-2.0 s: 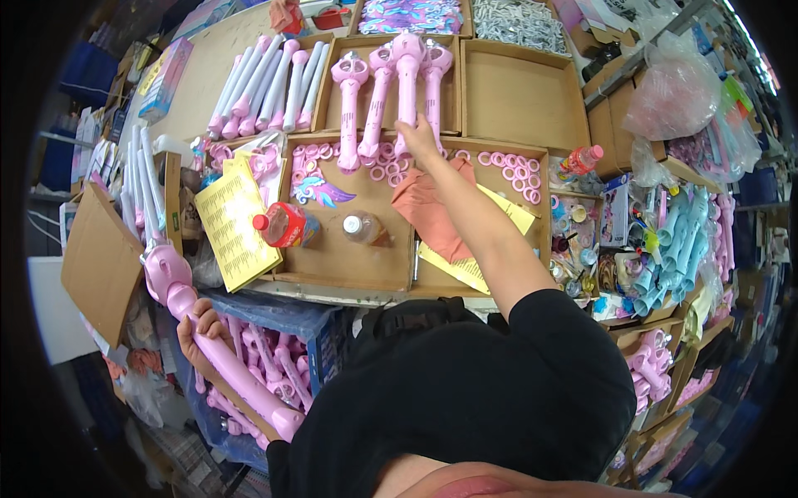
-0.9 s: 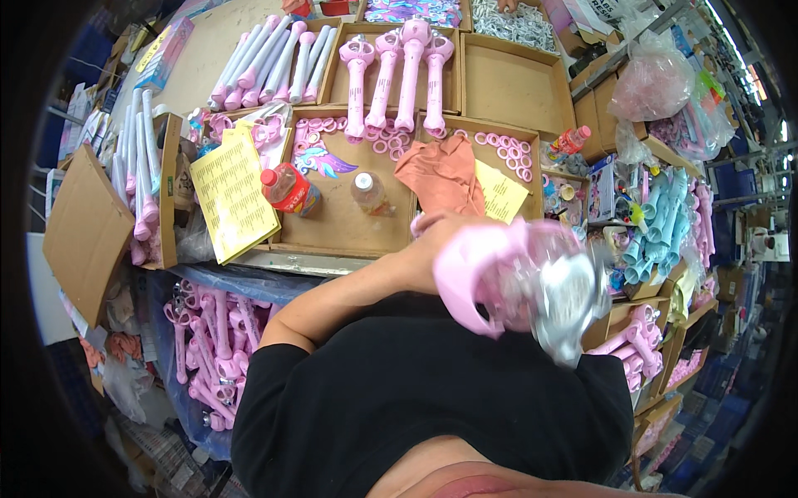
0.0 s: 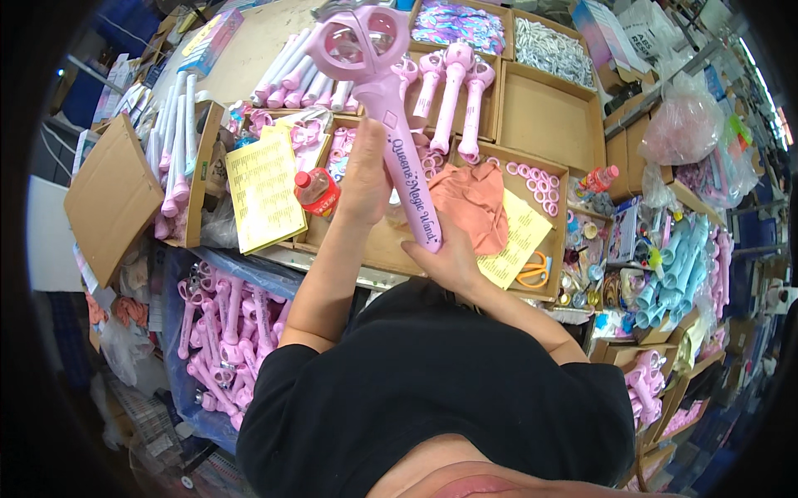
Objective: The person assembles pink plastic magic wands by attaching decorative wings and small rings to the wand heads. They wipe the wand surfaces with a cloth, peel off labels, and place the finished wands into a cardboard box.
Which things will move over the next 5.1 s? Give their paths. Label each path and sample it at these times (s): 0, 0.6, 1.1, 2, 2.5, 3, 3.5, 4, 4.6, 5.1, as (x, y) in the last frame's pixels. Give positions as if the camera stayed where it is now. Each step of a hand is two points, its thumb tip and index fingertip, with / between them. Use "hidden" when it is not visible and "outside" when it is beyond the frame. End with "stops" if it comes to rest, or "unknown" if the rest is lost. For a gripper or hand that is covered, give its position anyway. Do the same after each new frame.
pink magic wand: (394, 134) (408, 132) (471, 271) (400, 138) (429, 134) (548, 322) (540, 292) (540, 284) (574, 273) (485, 144)
left hand: (368, 121)/(399, 108) (415, 144)/(414, 126) (461, 241)/(486, 223) (410, 165)/(420, 144) (433, 148)/(436, 129) (522, 353)/(572, 294) (515, 329)/(548, 251) (518, 318)/(547, 241) (543, 326)/(574, 226) (497, 177)/(470, 110)
right hand: (406, 246)/(420, 213) (410, 253)/(424, 226) (414, 248)/(420, 233) (399, 255)/(411, 226) (401, 274)/(407, 252) (421, 253)/(428, 225) (418, 260)/(422, 233) (418, 261)/(422, 235) (422, 259)/(426, 234) (416, 269)/(420, 240)

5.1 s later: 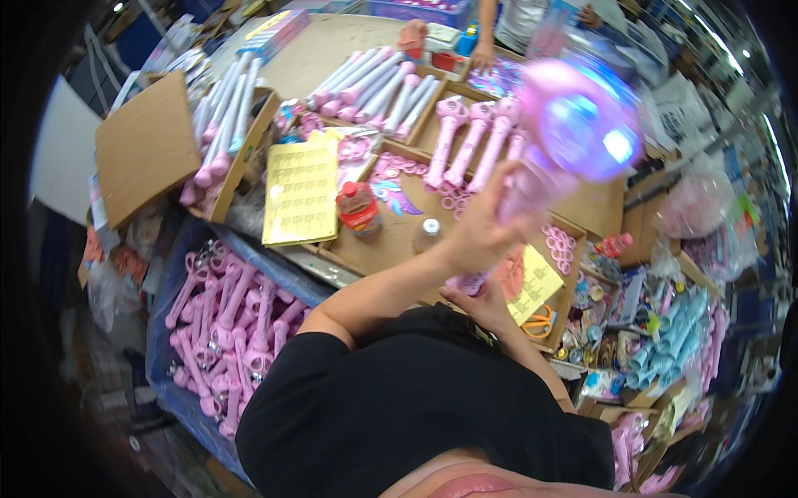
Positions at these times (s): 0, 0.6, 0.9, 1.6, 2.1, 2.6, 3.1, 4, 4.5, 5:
pink magic wand: (530, 193) (484, 164) (487, 166) (466, 184) (463, 194) (483, 246) (485, 225) (484, 206) (486, 218) (461, 206)
salmon-orange cloth: (510, 270) (510, 270) (510, 270) (510, 270) (491, 242) (589, 193) (600, 206) (551, 219) (462, 288) (493, 247)
left hand: (542, 220)/(526, 161) (494, 167)/(495, 154) (493, 164)/(495, 166) (446, 130)/(486, 155) (489, 181)/(465, 126) (510, 253)/(511, 186) (503, 254)/(510, 191) (483, 168)/(501, 150) (437, 126)/(488, 134) (441, 127)/(472, 144)
right hand: (441, 295)/(449, 270) (439, 290)/(451, 262) (437, 292)/(449, 265) (457, 313)/(441, 290) (507, 252)/(508, 254) (565, 150)/(564, 147) (657, 181)/(645, 174) (578, 193)/(579, 175) (485, 288)/(453, 224) (459, 274)/(474, 228)

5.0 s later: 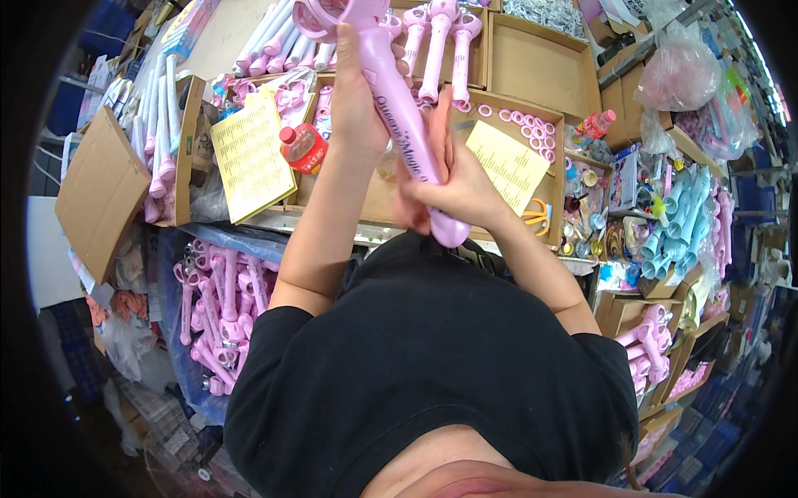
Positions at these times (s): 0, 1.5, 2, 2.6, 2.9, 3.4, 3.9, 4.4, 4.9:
pink magic wand: (394, 110) (323, 132) (367, 117) (292, 145) (258, 175) (262, 214) (242, 204) (270, 162) (338, 139)
salmon-orange cloth: (436, 143) (413, 190) (413, 190) (413, 190) (431, 159) (445, 166) stops
purple and blue decorative wing: (336, 126) (336, 126) (336, 126) (336, 126) (336, 126) (336, 126) (336, 126) (334, 27) (463, 127)
left hand: (340, 32)/(388, 39) (257, 88)/(357, 62) (350, 80)/(382, 76) (288, 109)/(290, 87) (257, 147)/(252, 125) (272, 191)/(252, 176) (238, 179)/(229, 170) (225, 127)/(269, 112) (341, 120)/(344, 91)
right hand: (416, 186)/(421, 130) (410, 179)/(417, 145) (417, 260)/(382, 240) (424, 196)/(423, 183) (448, 150)/(449, 145) (364, 141)/(362, 134) (356, 124)/(355, 127) (389, 54)/(386, 47) (486, 117)/(474, 121)

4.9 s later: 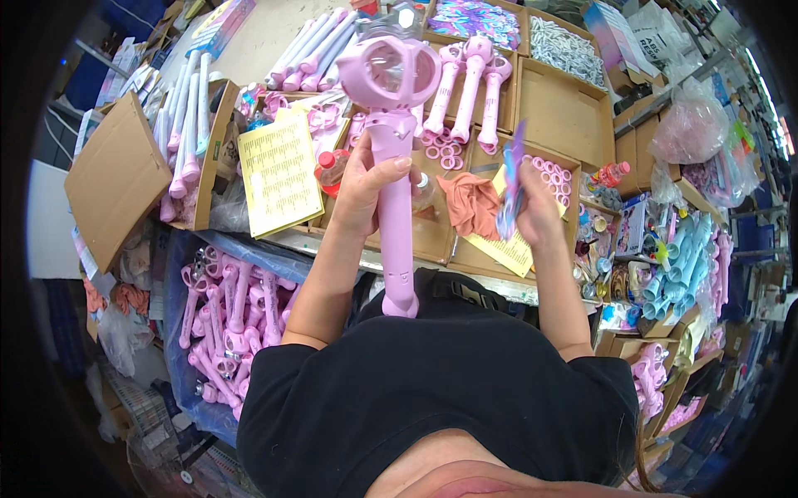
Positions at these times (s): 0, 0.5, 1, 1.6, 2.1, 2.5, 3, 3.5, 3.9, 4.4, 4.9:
pink magic wand: (394, 177) (399, 172) (367, 135) (430, 157) (453, 163) (455, 179) (459, 177) (459, 177) (409, 111) (458, 147) (477, 163)
purple and blue decorative wing: (512, 181) (460, 287) (526, 211) (596, 46) (627, 112) (612, 126) (620, 110) (624, 123) (561, 129) (611, 155) (632, 113)
left hand: (403, 160)/(401, 130) (329, 129)/(409, 103) (283, 66)/(357, 41) (311, 65)/(434, 33) (351, 71)/(444, 53) (405, 71)/(468, 63) (460, 94)/(479, 83) (464, 102)/(486, 85) (364, 6)/(387, 11) (385, 37)/(457, 36) (439, 65)/(473, 56)
right hand: (521, 167)/(509, 169) (476, 309)/(467, 280) (533, 233)/(524, 253) (568, 96)/(545, 103) (526, 96)/(520, 95) (522, 125)/(514, 125) (523, 113)/(503, 123) (520, 115)/(504, 125) (487, 170)/(472, 174) (518, 164)/(504, 160) (536, 121)/(522, 124)

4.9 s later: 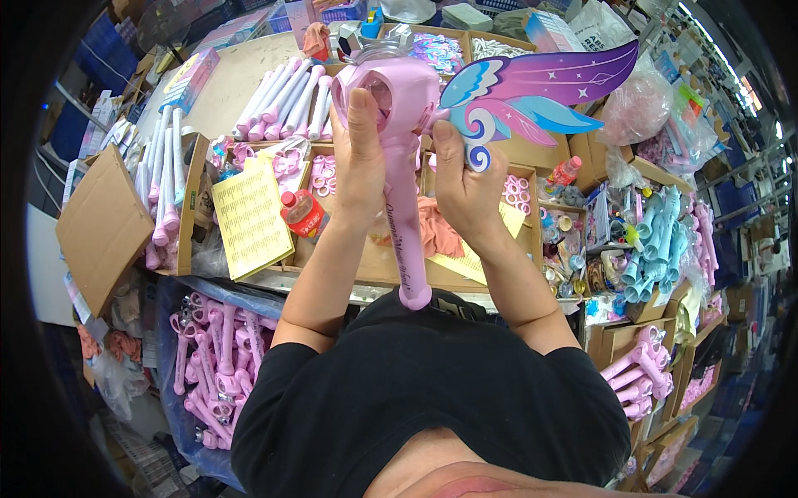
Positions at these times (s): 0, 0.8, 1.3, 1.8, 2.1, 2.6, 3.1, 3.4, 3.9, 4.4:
pink magic wand: (399, 174) (395, 174) (344, 141) (366, 144) (396, 159) (365, 160) (370, 164) (374, 167) (325, 185) (316, 206)
purple and blue decorative wing: (530, 95) (522, 113) (437, 183) hidden hidden hidden (405, 206) stops
left hand: (346, 97)/(387, 84) (353, 107)/(360, 81) (312, 116)/(282, 92) (287, 111)/(313, 70) (317, 116)/(404, 105) (278, 101)/(317, 75) (252, 133)/(314, 92) (264, 128)/(327, 93) (254, 137)/(303, 120) (242, 153)/(283, 132)
right hand: (440, 126)/(433, 133) (422, 134)/(421, 133) (417, 212)/(421, 221) (385, 255)/(385, 226) (392, 272)/(392, 256) (411, 253)/(428, 218) (427, 238)/(450, 205) (473, 198)/(429, 230) (493, 227)/(501, 213) (497, 212)/(496, 207)

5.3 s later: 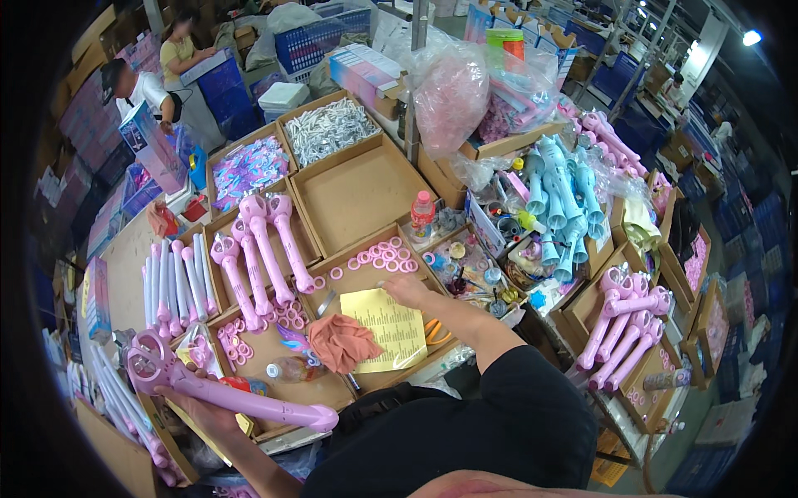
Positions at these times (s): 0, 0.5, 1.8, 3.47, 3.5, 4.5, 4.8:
pink magic wand: (218, 393) (219, 393) (223, 395) (228, 409) stops
right hand: (388, 292)/(386, 287) (391, 296)/(386, 293) (403, 299)/(402, 296) (406, 291)/(405, 286) (405, 292)/(404, 286) (393, 290)/(382, 285) (390, 287)/(384, 283)

